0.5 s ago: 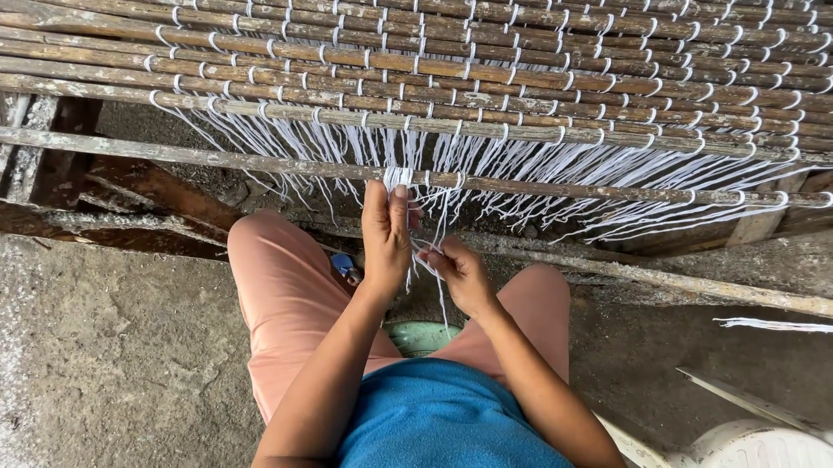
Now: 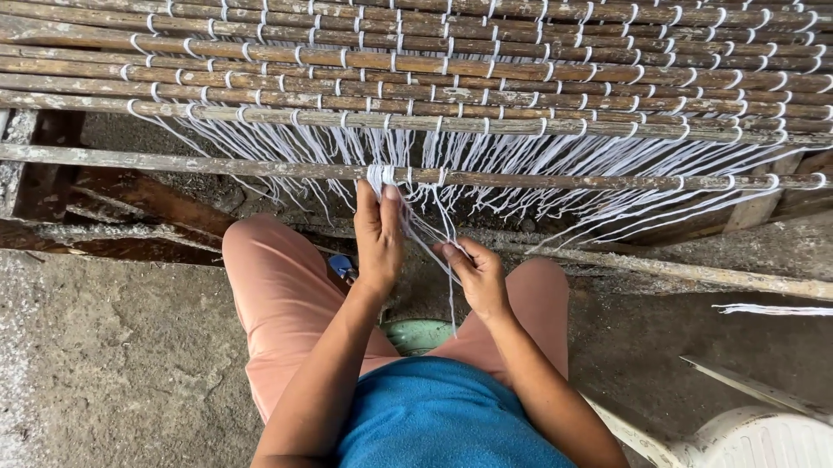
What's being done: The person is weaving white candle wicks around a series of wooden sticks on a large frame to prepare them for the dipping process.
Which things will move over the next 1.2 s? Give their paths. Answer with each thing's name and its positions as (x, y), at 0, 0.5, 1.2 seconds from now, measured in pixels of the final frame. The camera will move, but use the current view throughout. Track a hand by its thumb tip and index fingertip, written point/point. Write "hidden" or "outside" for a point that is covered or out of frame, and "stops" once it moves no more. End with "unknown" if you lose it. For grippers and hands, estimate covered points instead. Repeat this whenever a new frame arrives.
bunch of white candle wicks: (383, 182) (391, 202) (383, 196)
looped white candle wick: (446, 224) (432, 219) (481, 237)
left hand: (391, 191)/(397, 197) (437, 244)/(429, 235) (392, 213)/(386, 231)
right hand: (444, 245)/(435, 244) (416, 238)/(413, 242) (543, 297)/(527, 309)

